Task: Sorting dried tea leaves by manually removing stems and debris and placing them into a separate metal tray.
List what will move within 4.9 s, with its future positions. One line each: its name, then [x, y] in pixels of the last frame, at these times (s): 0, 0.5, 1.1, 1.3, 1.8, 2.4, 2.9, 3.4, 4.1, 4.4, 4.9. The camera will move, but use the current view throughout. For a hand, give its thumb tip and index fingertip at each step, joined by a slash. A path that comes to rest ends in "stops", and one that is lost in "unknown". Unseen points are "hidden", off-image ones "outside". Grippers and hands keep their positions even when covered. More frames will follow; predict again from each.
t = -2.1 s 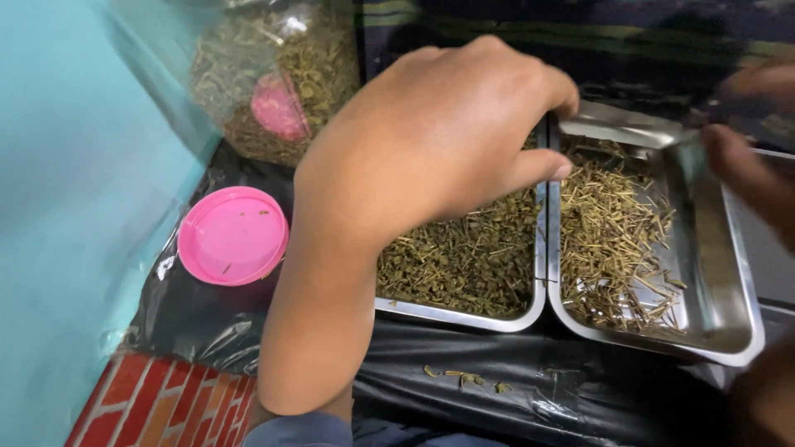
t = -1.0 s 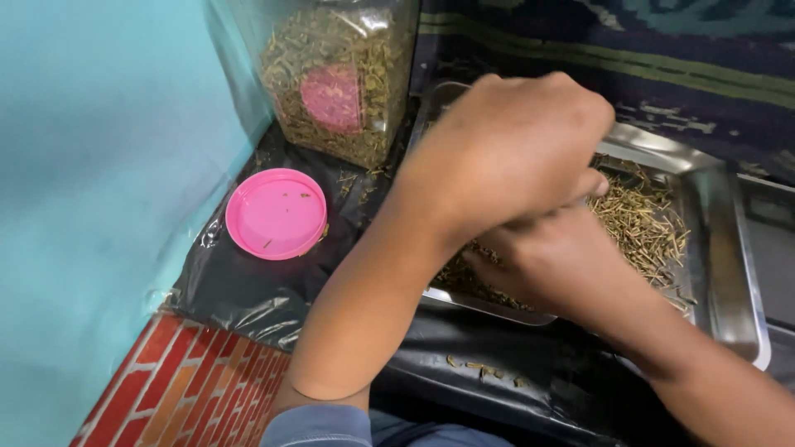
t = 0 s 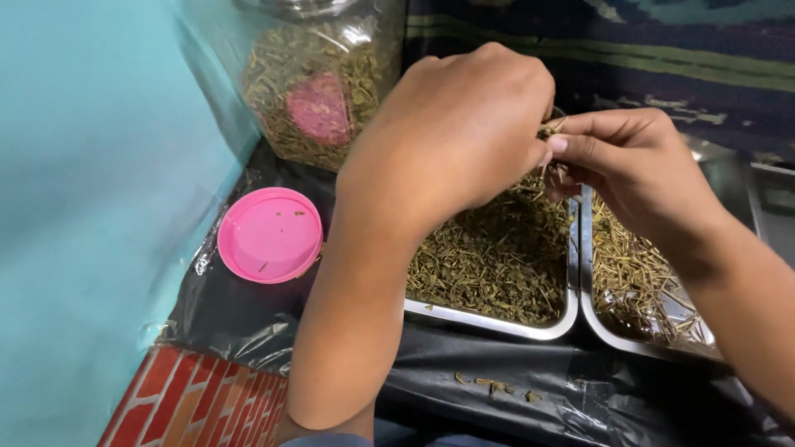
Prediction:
left hand: [550, 152]/[503, 143] [515, 132]/[497, 143] [526, 142]/[535, 123] [533, 142]/[553, 93] [544, 143]/[558, 83] [551, 146]/[552, 85] [564, 153]/[556, 89] [571, 153]/[569, 96] [555, 142]/[557, 76] [550, 142]/[556, 80] [545, 145]/[544, 100]
right hand: [555, 148]/[544, 145] [557, 156]/[543, 144] [546, 215]/[520, 183] [530, 256]/[511, 189] [514, 282]/[484, 179] [522, 209]/[531, 198] [541, 224]/[545, 168] [525, 203]/[535, 199] [543, 290]/[479, 180] [530, 241]/[493, 193] [541, 193]/[537, 174]

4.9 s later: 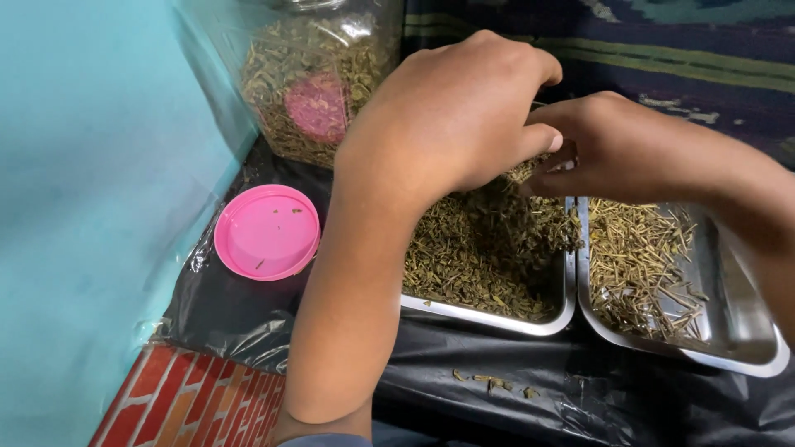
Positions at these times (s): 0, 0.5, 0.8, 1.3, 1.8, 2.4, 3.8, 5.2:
left hand: [542, 138]/[541, 93] [539, 133]/[548, 71] [541, 133]/[544, 72] [540, 136]/[539, 74] [539, 136]/[541, 70] [534, 129]/[530, 66] [548, 141]/[552, 76] [592, 186]/[577, 191]
right hand: [537, 189]/[534, 170] [547, 225]/[511, 208] [508, 245]/[479, 165] [526, 195]/[511, 174] [498, 260]/[457, 199] [458, 293]/[422, 255] [465, 250]/[475, 246] [600, 194]/[618, 186]

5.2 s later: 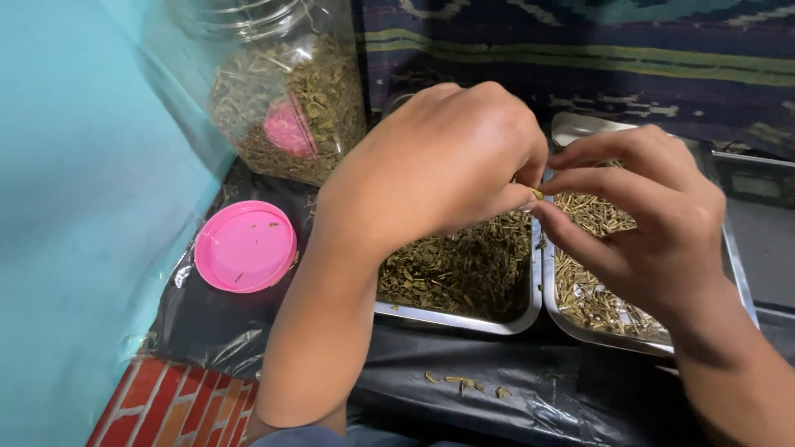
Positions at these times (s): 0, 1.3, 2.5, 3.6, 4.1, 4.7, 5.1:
right hand: [532, 197]/[547, 189] [484, 247]/[487, 227] [461, 195]/[453, 200] [558, 200]/[559, 188] [628, 176]/[619, 165] [530, 275]/[519, 258] [516, 268]/[527, 253]

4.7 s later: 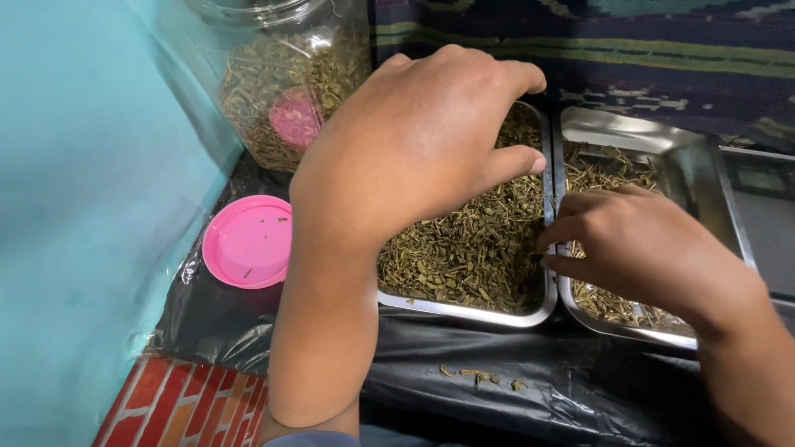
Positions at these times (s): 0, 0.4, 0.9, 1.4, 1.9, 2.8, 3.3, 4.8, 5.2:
left hand: [529, 161]/[531, 86] [527, 159]/[526, 80] [529, 158]/[529, 80] [527, 156]/[527, 80] [530, 156]/[526, 85] [537, 161]/[519, 109] [543, 160]/[533, 101] [546, 171]/[526, 136] [546, 172]/[530, 130]
right hand: [549, 266]/[536, 250] [534, 260]/[544, 245] [560, 239]/[563, 238] [619, 199]/[623, 172] [535, 245]/[537, 200] [497, 304]/[478, 231] [491, 287]/[476, 243] [481, 264]/[488, 261] [496, 258]/[501, 250]

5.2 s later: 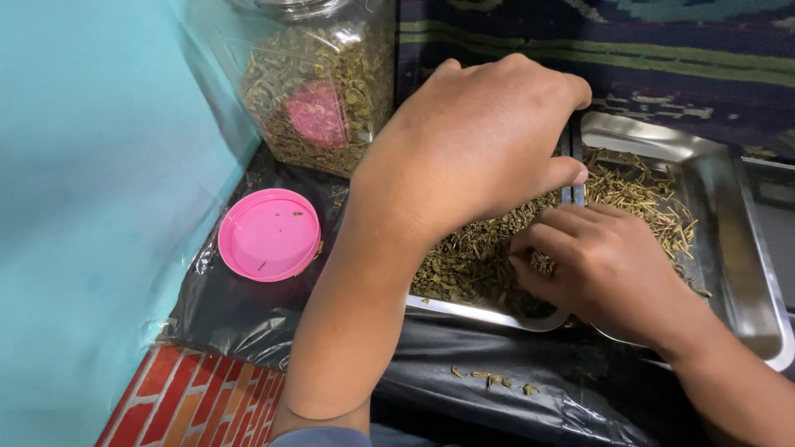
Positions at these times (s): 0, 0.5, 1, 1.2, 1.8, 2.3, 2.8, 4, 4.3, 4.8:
dark curled tea leaf clump: hidden hidden hidden hidden [549, 226] [566, 208] [581, 204] [597, 202] [597, 203] [590, 203]
left hand: [575, 174]/[560, 131] [569, 167]/[554, 136] [574, 176]/[561, 130] [568, 169]/[551, 141] [570, 169]/[563, 122] [571, 172]/[554, 142] [578, 177]/[549, 146] [579, 177]/[556, 140] [581, 175]/[558, 141] [580, 174]/[555, 147]
right hand: [515, 260]/[521, 252] [540, 245]/[542, 232] [536, 252]/[543, 240] [537, 250]/[542, 242] [554, 234]/[557, 226] [572, 213]/[583, 209] [582, 210]/[594, 202] [599, 211]/[609, 200] [599, 213]/[618, 205] [595, 212]/[604, 200]

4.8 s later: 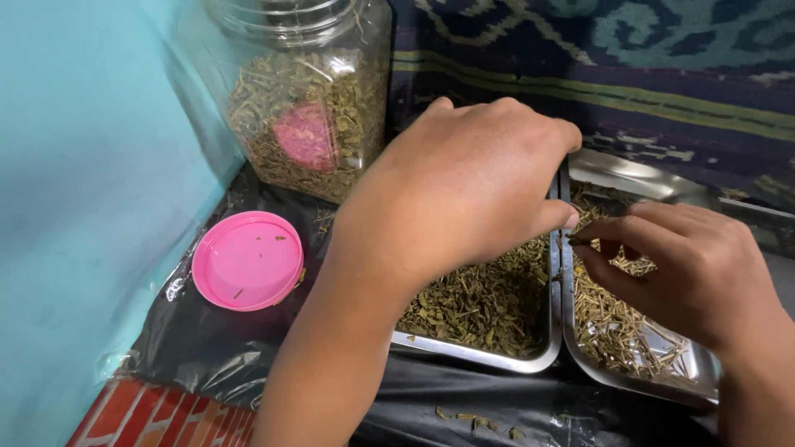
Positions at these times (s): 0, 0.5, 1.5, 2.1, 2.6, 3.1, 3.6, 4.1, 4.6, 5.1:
dark curled tea leaf clump: [576, 241] [599, 216] [654, 211] [757, 205] [662, 226] [632, 225] hidden hidden hidden hidden
left hand: [569, 218]/[544, 188] [549, 177]/[558, 211] [599, 241]/[586, 215] [572, 233]/[556, 193] [663, 257]/[629, 236] [648, 242]/[592, 246] [634, 233]/[605, 225] outside outside [593, 242]/[576, 187]
right hand: [582, 250]/[590, 239] [603, 222]/[614, 217] [669, 219]/[653, 221] [780, 217]/[754, 211] [677, 236]/[660, 232] [644, 233]/[623, 234] [642, 234]/[606, 235] [634, 249]/[600, 234] [617, 262]/[592, 244] [487, 321]/[487, 290]

